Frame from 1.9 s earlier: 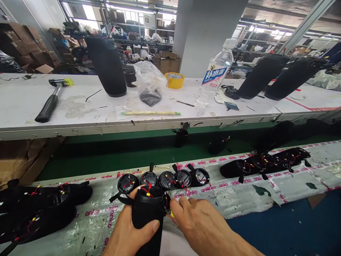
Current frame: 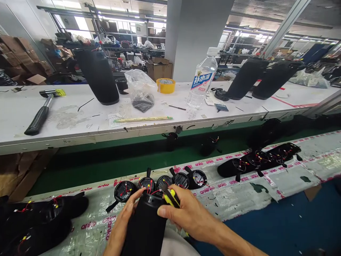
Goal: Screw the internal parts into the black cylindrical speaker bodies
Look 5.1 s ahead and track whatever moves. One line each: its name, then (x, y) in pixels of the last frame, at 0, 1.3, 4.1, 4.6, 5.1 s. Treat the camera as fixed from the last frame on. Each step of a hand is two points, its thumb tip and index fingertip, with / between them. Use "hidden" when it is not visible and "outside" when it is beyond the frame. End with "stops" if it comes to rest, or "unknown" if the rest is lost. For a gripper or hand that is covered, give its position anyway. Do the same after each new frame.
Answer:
black cylindrical speaker body: (147, 225) (145, 230) (150, 208) (145, 209) (146, 208)
yellow and black screwdriver: (173, 201) (166, 216) hidden (166, 199) (163, 201)
left hand: (138, 199)/(151, 191) (149, 222)/(139, 196) (142, 202)/(147, 187) (149, 203)/(145, 184) (150, 206)/(130, 190)
right hand: (161, 210)/(167, 206) (177, 219)/(169, 219) unknown

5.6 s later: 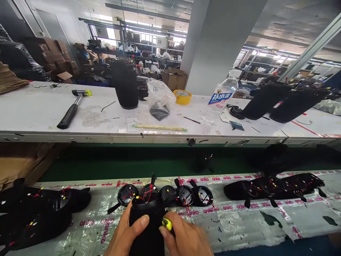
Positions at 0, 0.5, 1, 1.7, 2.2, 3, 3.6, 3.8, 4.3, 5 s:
black cylindrical speaker body: (149, 228) (150, 235) (150, 237) (151, 238) (150, 239) stops
yellow and black screwdriver: (168, 224) (172, 226) (175, 226) (177, 228) stops
left hand: (146, 210)/(147, 195) (156, 226)/(153, 194) (158, 227)/(156, 194) (161, 227)/(159, 197) (161, 227)/(159, 199) (161, 226)/(158, 197) (161, 232)/(157, 197) (162, 231)/(158, 198) (160, 224)/(156, 193) (158, 225)/(155, 198)
right hand: (166, 222)/(165, 220) (172, 228)/(173, 226) (176, 225)/(175, 224) (183, 226)/(178, 225) (182, 227)/(178, 224) (184, 228)/(176, 223) (192, 235)/(178, 226) (183, 230)/(178, 231) (177, 226)/(176, 228) (188, 231)/(177, 231)

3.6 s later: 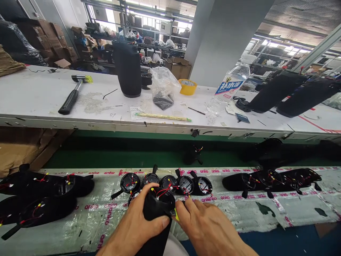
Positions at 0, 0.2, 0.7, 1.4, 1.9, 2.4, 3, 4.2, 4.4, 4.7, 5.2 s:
black cylindrical speaker body: (155, 223) (155, 223) (154, 222) (153, 224) (154, 225) (152, 224) (148, 224) (151, 227) (149, 227) stops
left hand: (163, 216)/(158, 185) (164, 215)/(160, 186) (162, 209)/(158, 182) (160, 210)/(156, 185) (161, 214)/(156, 187) (159, 221)/(167, 193) (162, 215)/(162, 189) (161, 216)/(155, 188) (161, 214)/(157, 189) (159, 212)/(153, 187) (158, 212)/(154, 187)
right hand: (192, 220)/(179, 211) (184, 215)/(179, 216) (178, 211)/(177, 213) (188, 216)/(178, 215) (191, 220)/(181, 217) (176, 213)/(179, 218) (179, 209)/(177, 211) (188, 223)/(177, 216) (176, 216)/(172, 216) (172, 210)/(172, 211) (173, 215)/(169, 214)

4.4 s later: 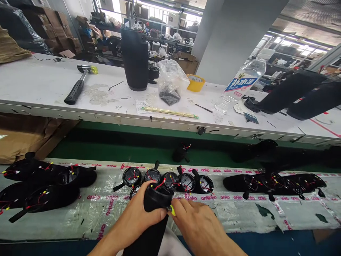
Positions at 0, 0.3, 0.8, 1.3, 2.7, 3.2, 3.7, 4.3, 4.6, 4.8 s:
yellow and black screwdriver: (173, 210) (175, 207) (171, 209) (171, 210) (180, 201) (170, 207) (170, 211) (178, 208) stops
left hand: (164, 209)/(160, 185) (161, 207)/(156, 182) (161, 207)/(157, 182) (159, 208)/(154, 182) (154, 202)/(155, 180) (162, 210)/(159, 186) (162, 213)/(158, 185) (154, 207)/(164, 186) stops
right hand: (178, 212)/(175, 212) (175, 206)/(175, 207) (175, 211)/(171, 210) (176, 212)/(172, 209) (177, 202)/(176, 204) (172, 210)/(169, 211) (181, 216)/(173, 219) (186, 207)/(181, 211) (192, 209)/(183, 210) (194, 208)/(182, 203)

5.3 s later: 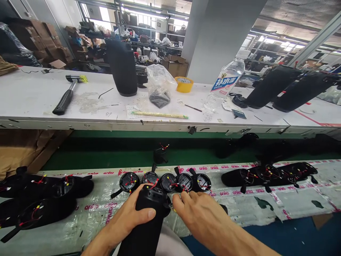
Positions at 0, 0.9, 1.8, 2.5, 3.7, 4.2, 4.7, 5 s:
yellow and black screwdriver: (174, 206) (174, 209) (173, 210) (172, 211) (166, 213) (170, 206) (167, 213) (168, 215)
left hand: (156, 211)/(160, 187) (162, 214)/(161, 189) (152, 212)/(147, 181) (157, 215)/(157, 185) (153, 215)/(152, 183) (148, 206)/(148, 182) (150, 210)/(148, 181) (152, 210)/(149, 181)
right hand: (189, 209)/(179, 206) (177, 212)/(173, 213) (177, 214)/(174, 216) (171, 212)/(170, 212) (168, 215)/(169, 217) (169, 212)/(167, 206) (165, 216)/(168, 215) (179, 215)/(172, 218)

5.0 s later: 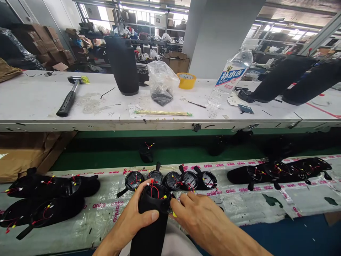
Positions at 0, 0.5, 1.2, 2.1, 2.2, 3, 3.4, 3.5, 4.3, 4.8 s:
black cylindrical speaker body: (151, 221) (151, 222) (151, 213) (149, 213) (149, 214) (146, 216) (140, 217) (140, 217) (143, 217) (143, 218)
yellow and black screwdriver: (174, 213) (174, 206) (166, 206) (166, 207) (166, 207) (161, 208) (165, 210) (162, 208) (160, 212) (159, 212)
left hand: (158, 209)/(154, 180) (160, 208)/(151, 183) (156, 201)/(144, 178) (155, 200)/(140, 178) (155, 200)/(140, 178) (151, 198)/(136, 183) (138, 195)/(135, 182) (141, 198)/(137, 182) (149, 202)/(136, 182) (142, 196)/(138, 185)
right hand: (185, 214)/(179, 216) (184, 216)/(177, 213) (167, 211)/(164, 208) (169, 209)/(167, 210) (170, 209)/(167, 210) (164, 211)/(163, 212) (171, 214)/(166, 210) (168, 211)/(163, 206) (171, 219)/(162, 209) (161, 210)/(159, 209)

